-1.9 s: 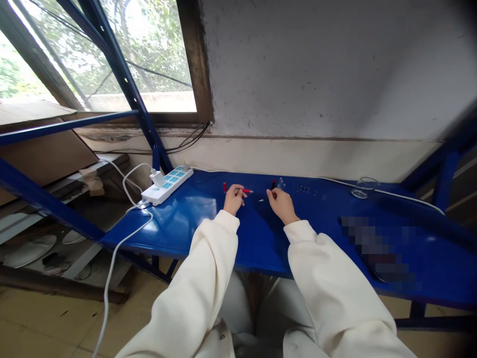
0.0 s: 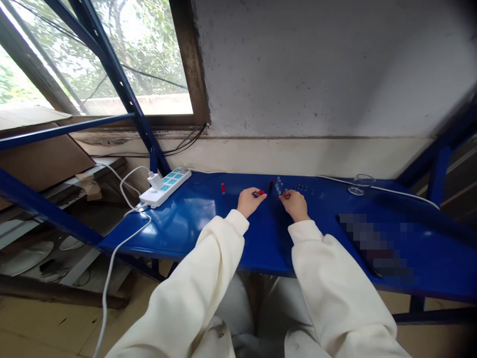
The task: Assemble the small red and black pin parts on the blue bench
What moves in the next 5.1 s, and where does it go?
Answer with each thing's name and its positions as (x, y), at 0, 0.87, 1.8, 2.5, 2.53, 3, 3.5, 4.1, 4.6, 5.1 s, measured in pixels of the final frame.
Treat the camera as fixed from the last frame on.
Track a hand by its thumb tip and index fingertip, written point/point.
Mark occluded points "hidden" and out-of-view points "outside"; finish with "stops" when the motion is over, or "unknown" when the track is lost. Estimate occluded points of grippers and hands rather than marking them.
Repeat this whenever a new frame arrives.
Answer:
small red pin part: (261, 193) (270, 192) stops
small red pin part: (223, 188) (223, 188) (223, 188) (250, 190) (251, 190) (252, 190) (244, 186) (270, 194) (271, 199) (269, 200)
clear plastic pin sleeve: hidden hidden hidden hidden hidden (257, 193) (257, 193) (281, 196) stops
right hand: (281, 197)/(282, 198) (280, 197)/(281, 198) (278, 198)/(281, 204) (261, 196)/(261, 201) (261, 196)/(260, 201) (261, 196)/(259, 197) (264, 198)/(263, 197) (281, 202)/(282, 201) stops

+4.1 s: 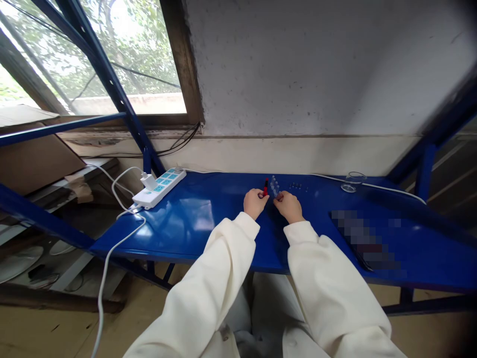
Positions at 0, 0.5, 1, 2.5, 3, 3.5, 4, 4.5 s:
small red pin part: (265, 193) (265, 197) (264, 199) (270, 190) (268, 194) (255, 191) (218, 188) (218, 187)
left hand: (268, 197)/(266, 197) (269, 200)/(265, 194) (261, 198)/(265, 195) (269, 196)/(273, 185) (265, 194)/(265, 192) (253, 187)/(253, 187) (216, 186)/(219, 184) (219, 188)/(218, 185)
right hand: (276, 200)/(277, 199) (274, 201)/(277, 200) (276, 201)/(278, 202) (269, 199)/(272, 200) (269, 197)/(270, 198) (264, 199)/(263, 197) (265, 200)/(263, 201) (265, 200)/(263, 201)

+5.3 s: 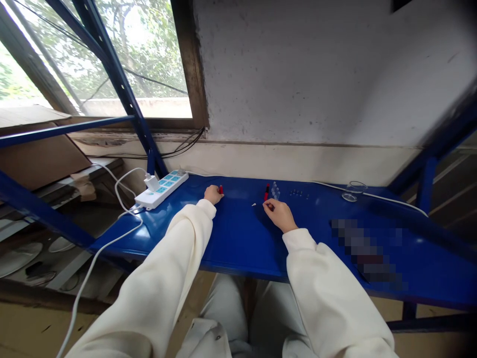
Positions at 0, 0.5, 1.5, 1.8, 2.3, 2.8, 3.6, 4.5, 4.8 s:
small red pin part: (266, 197) (266, 197) (263, 196) (258, 193) (260, 194) (266, 197) (239, 182) (226, 190) (226, 190)
left hand: (223, 196)/(220, 195) (230, 192)/(229, 188) (260, 197)/(260, 196) (254, 194)/(254, 193) (255, 194)/(255, 194) (264, 202)/(267, 193) (238, 180)/(237, 178) (226, 187)/(226, 186) (225, 186)/(226, 186)
right hand: (266, 205)/(264, 207) (279, 205)/(278, 207) (276, 202)/(278, 203) (273, 201)/(274, 202) (266, 204)/(267, 205) (267, 202)/(269, 203) (265, 203)/(264, 203) stops

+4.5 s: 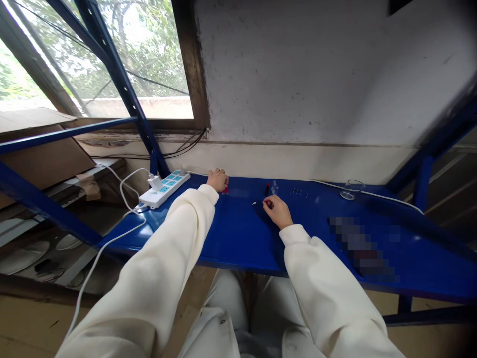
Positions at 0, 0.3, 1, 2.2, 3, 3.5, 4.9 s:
small black pin part: hidden hidden hidden (267, 190) (256, 195) (257, 194) (264, 195)
left hand: (226, 186)/(227, 185) (226, 186)/(227, 185) (227, 186)/(227, 185) (265, 198)/(270, 189) (251, 194)/(252, 195) (251, 194)/(251, 195) (258, 203)/(264, 190)
right hand: (266, 203)/(264, 203) (266, 202)/(264, 203) (266, 203)/(265, 203) (276, 200)/(278, 198) (275, 197)/(276, 198) (265, 202)/(266, 204) (266, 199)/(267, 201)

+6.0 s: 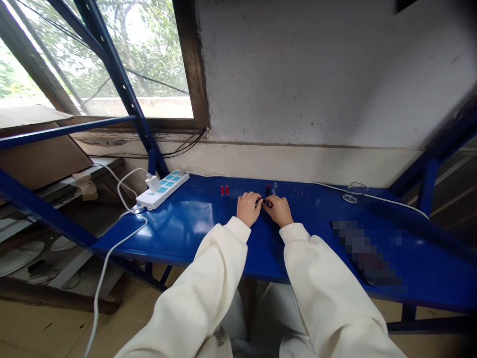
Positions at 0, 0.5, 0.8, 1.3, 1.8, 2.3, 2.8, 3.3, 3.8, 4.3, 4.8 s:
small black pin part: (263, 200) (249, 181) (238, 185) (233, 188) stops
small black pin part: hidden hidden hidden hidden hidden hidden (268, 191) (268, 191) (259, 192) (256, 197) (255, 195)
left hand: (262, 200)/(262, 199) (248, 176)/(248, 178) (237, 181)/(237, 182) (232, 185)/(233, 186) (230, 186)/(232, 186) (229, 185)/(232, 185) (254, 191)/(258, 184) (265, 196)/(270, 188) (254, 194)/(256, 193) (252, 199)/(252, 198) (250, 197)/(249, 196)
right hand: (266, 203)/(265, 205) (263, 202)/(262, 202) (263, 203)/(262, 203) (263, 203)/(262, 204) (264, 203)/(262, 204) (264, 203)/(262, 204) (274, 201)/(272, 202) (272, 202)/(272, 196) (269, 201)/(270, 196) (269, 199)/(270, 194) (269, 196)/(267, 195)

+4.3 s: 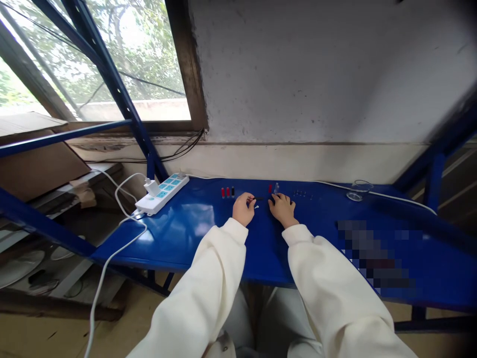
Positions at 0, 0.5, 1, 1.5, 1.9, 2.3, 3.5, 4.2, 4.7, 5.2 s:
small black pin part: (258, 198) (256, 197) (253, 196) (256, 193) (262, 194) (262, 197) (243, 188) (239, 189) stops
clear plastic pin sleeve: (276, 190) (267, 188) (265, 194) (267, 192) (268, 193) (267, 197) hidden hidden hidden hidden
left hand: (253, 201)/(254, 199) (252, 199)/(251, 198) (250, 198)/(248, 197) (256, 199)/(253, 188) (260, 202)/(260, 191) (259, 198)/(258, 196) (241, 184)/(242, 184) stops

